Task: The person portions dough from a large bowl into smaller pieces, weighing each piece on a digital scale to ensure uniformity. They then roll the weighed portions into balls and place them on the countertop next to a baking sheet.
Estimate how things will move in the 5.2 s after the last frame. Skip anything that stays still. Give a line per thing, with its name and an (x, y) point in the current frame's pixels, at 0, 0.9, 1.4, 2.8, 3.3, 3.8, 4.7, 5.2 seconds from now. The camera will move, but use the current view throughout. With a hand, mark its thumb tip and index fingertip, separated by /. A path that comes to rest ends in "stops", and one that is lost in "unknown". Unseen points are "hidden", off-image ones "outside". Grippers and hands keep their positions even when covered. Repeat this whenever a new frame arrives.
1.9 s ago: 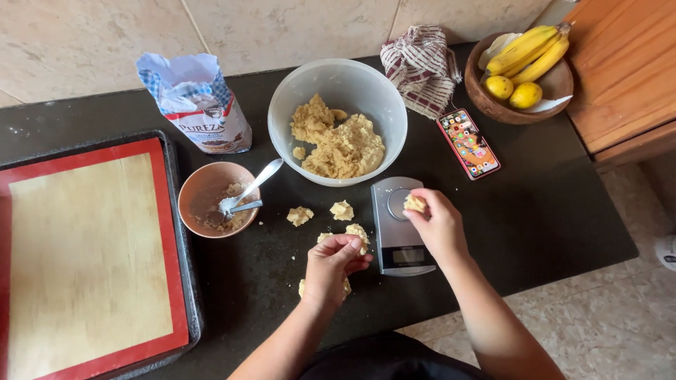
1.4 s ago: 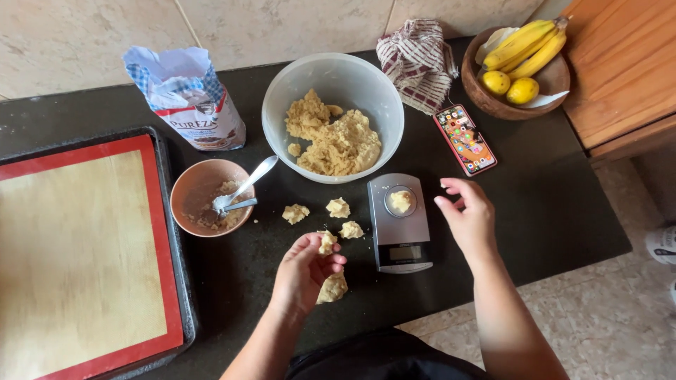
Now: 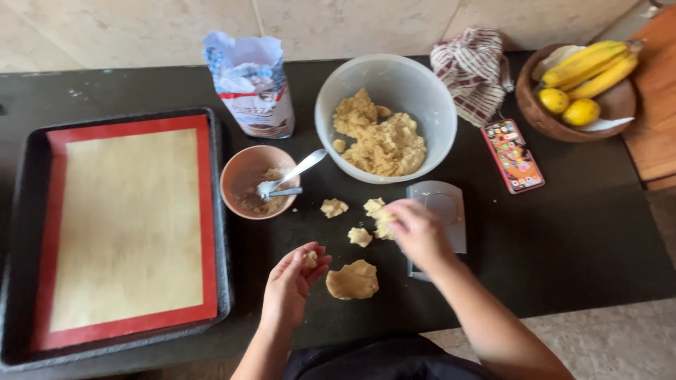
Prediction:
small dough piece: (309, 259) (317, 237) stops
small dough piece: hidden hidden (455, 207) (442, 216) (415, 231) (324, 251) (292, 241) (280, 236)
left hand: (300, 252)/(316, 247) (355, 294)/(343, 282) (438, 211)/(446, 186) (392, 257)/(397, 238) (404, 238)/(403, 239) (319, 241)/(321, 243) (293, 246)/(291, 236) (320, 286)/(322, 262)
right hand: (392, 220)/(386, 213) (366, 282)/(361, 271) (458, 211)/(457, 195) (438, 220)/(437, 206) (412, 233)/(414, 216) (327, 256)/(328, 246) (309, 243)/(311, 240) (364, 283)/(366, 260)

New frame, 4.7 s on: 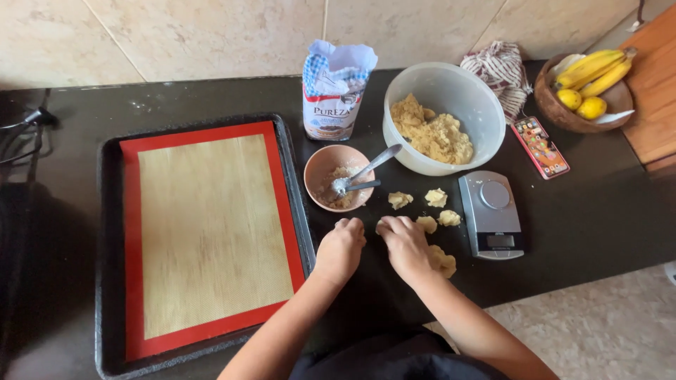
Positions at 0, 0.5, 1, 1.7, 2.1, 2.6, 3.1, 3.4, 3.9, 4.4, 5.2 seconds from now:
large dough lump: (439, 263) (430, 263) (450, 258) (459, 257) (424, 258) (403, 259) (420, 257) (447, 263) (453, 255) (452, 257) (442, 263)
small dough piece: (373, 231) (353, 231) stops
small dough piece: hidden hidden hidden (492, 191) (498, 193) (497, 191) (453, 248) (484, 243) stops
small dough piece: hidden hidden hidden hidden hidden hidden hidden hidden (469, 239) (501, 193) (504, 193)
left hand: (361, 240)/(359, 231) (400, 272)/(400, 250) (436, 271)/(435, 254) (448, 247)/(444, 243) (405, 244)/(407, 244) (378, 241)/(394, 244) (405, 240)/(405, 243) (449, 247)/(435, 248) (448, 241)/(443, 242) (441, 241)/(440, 241) (428, 242)/(428, 251)
right hand: (379, 235)/(380, 232) (440, 266)/(437, 245) (445, 267)/(445, 250) (488, 200)/(489, 189) (522, 193)/(520, 186) (495, 200)/(497, 182) (453, 258)/(450, 245) (458, 269)/(450, 238) (469, 240)/(463, 227) (489, 203)/(494, 184) (511, 200)/(505, 179)

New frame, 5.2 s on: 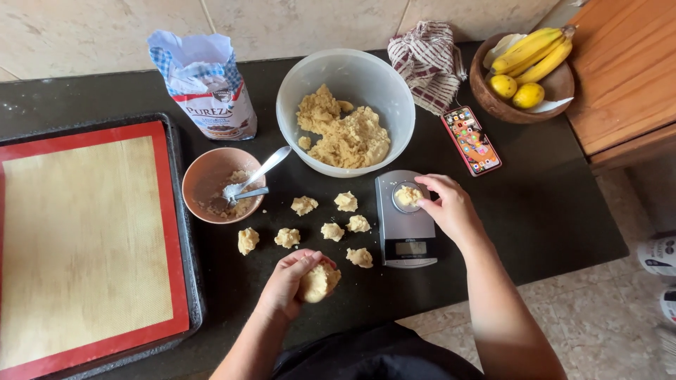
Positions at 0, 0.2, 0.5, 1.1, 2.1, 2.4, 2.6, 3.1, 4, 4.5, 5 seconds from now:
large dough lump: (318, 281) (318, 281) (325, 283) (348, 266) (329, 293) (325, 300) (321, 294) (274, 284) (307, 260) (318, 258) (303, 262)
small dough piece: (408, 196) (408, 195) (405, 196) (367, 241) (411, 197) (411, 197) (411, 197) (401, 197) hidden hidden hidden
small dough piece: hidden hidden hidden hidden hidden hidden hidden hidden hidden (361, 240) (403, 195)
left hand: (319, 254)/(318, 263) (319, 254)/(320, 263) (332, 257)/(335, 259) (360, 239)/(359, 239) (337, 264)/(342, 270) (336, 274)/(336, 282) (324, 267)/(331, 271) (260, 257)/(268, 263) (307, 245)/(300, 246) (314, 249)/(308, 245) (298, 253)/(295, 244)
right hand: (422, 203)/(416, 179) (418, 204)/(411, 180) (407, 200)/(403, 189) (368, 244)/(364, 235) (339, 276)/(335, 258) (337, 281)/(338, 273) (344, 273)/(347, 268) (404, 204)/(401, 187) (319, 270)/(312, 252) (364, 244)/(361, 225) (401, 200)/(404, 187)

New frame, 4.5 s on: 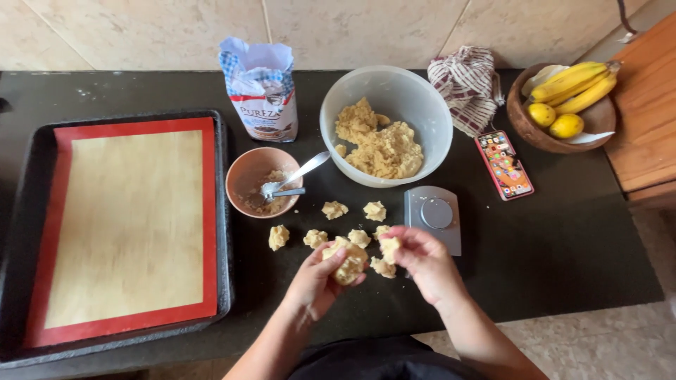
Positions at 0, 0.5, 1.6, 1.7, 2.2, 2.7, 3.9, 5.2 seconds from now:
large dough lump: (346, 261) (333, 262) (270, 265) (265, 270) (269, 284) (323, 284) (275, 262) (308, 277)
small dough piece: (390, 248) (433, 210) (431, 210) (430, 211) (302, 275) hidden (304, 271) (304, 271)
small dough piece: hidden hidden hidden hidden hidden hidden (439, 210) (343, 298)
left hand: (344, 251)/(337, 247) (329, 253)/(326, 245) (241, 258)/(274, 247) (235, 260)/(270, 251) (258, 281)/(286, 264) (337, 284)/(333, 271) (262, 252)/(285, 240) (306, 259)/(318, 260)
right hand: (393, 252)/(391, 234) (430, 215)/(435, 203) (438, 218)/(433, 201) (438, 217)/(433, 203) (302, 278)/(297, 257) (334, 285)/(329, 275) (477, 207)/(473, 198) (344, 304)/(340, 280)

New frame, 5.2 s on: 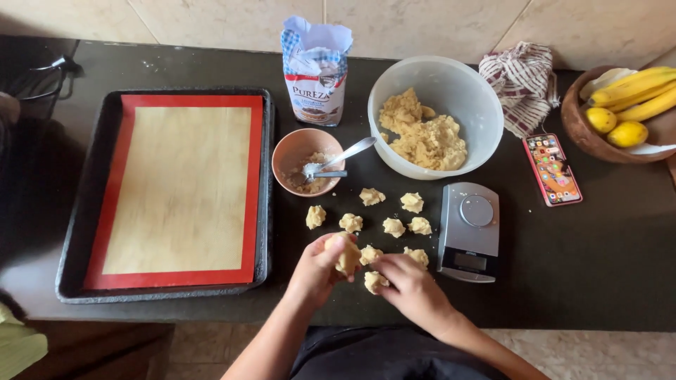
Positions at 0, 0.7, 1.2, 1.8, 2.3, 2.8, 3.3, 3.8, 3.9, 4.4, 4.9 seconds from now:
large dough lump: (344, 256) (385, 272) (365, 249) (357, 241) (374, 266) (373, 259) (362, 255) (310, 239) (303, 235) (337, 261) (385, 236)
small dough piece: hidden hidden (477, 209) (484, 205) (484, 205) (484, 205) (480, 207) (479, 209) (479, 209) (475, 207) (423, 241)
left hand: (345, 238)/(354, 241) (393, 272)/(389, 266) (359, 234)/(366, 236) (346, 225)/(365, 230) (384, 267)/(380, 258) (379, 249)/(379, 248) (366, 248)/(365, 245) (301, 224)/(311, 223) (290, 222)/(306, 220) (342, 239)/(341, 247) (415, 250)/(418, 227)
right hand: (375, 288)/(373, 264) (398, 274)/(399, 258) (465, 218)/(471, 202) (502, 213)/(503, 202) (379, 281)/(383, 260) (433, 239)/(439, 236) (477, 214)/(482, 202) (533, 212)/(536, 202) (525, 213)/(528, 202) (473, 216)/(480, 201) (420, 249)/(419, 231)

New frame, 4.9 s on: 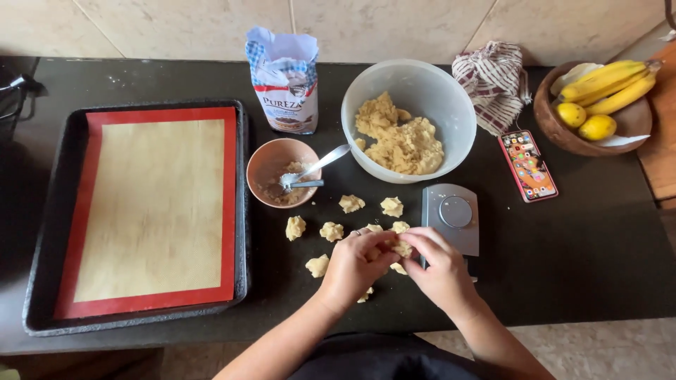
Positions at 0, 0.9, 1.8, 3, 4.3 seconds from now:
large dough lump: (364, 245) (357, 262) (269, 257) (280, 290) (423, 257)
small dough piece: (401, 248) (417, 232) (460, 209) (352, 223) (356, 224)
left hand: (394, 258)/(397, 234) (363, 246)/(363, 245) (245, 241)/(268, 233) (272, 284)/(281, 273) (430, 249)/(425, 250)
right hand: (400, 256)/(397, 238) (411, 238)/(412, 229) (497, 209)/(502, 195) (358, 227)/(350, 217) (453, 221)/(461, 203)

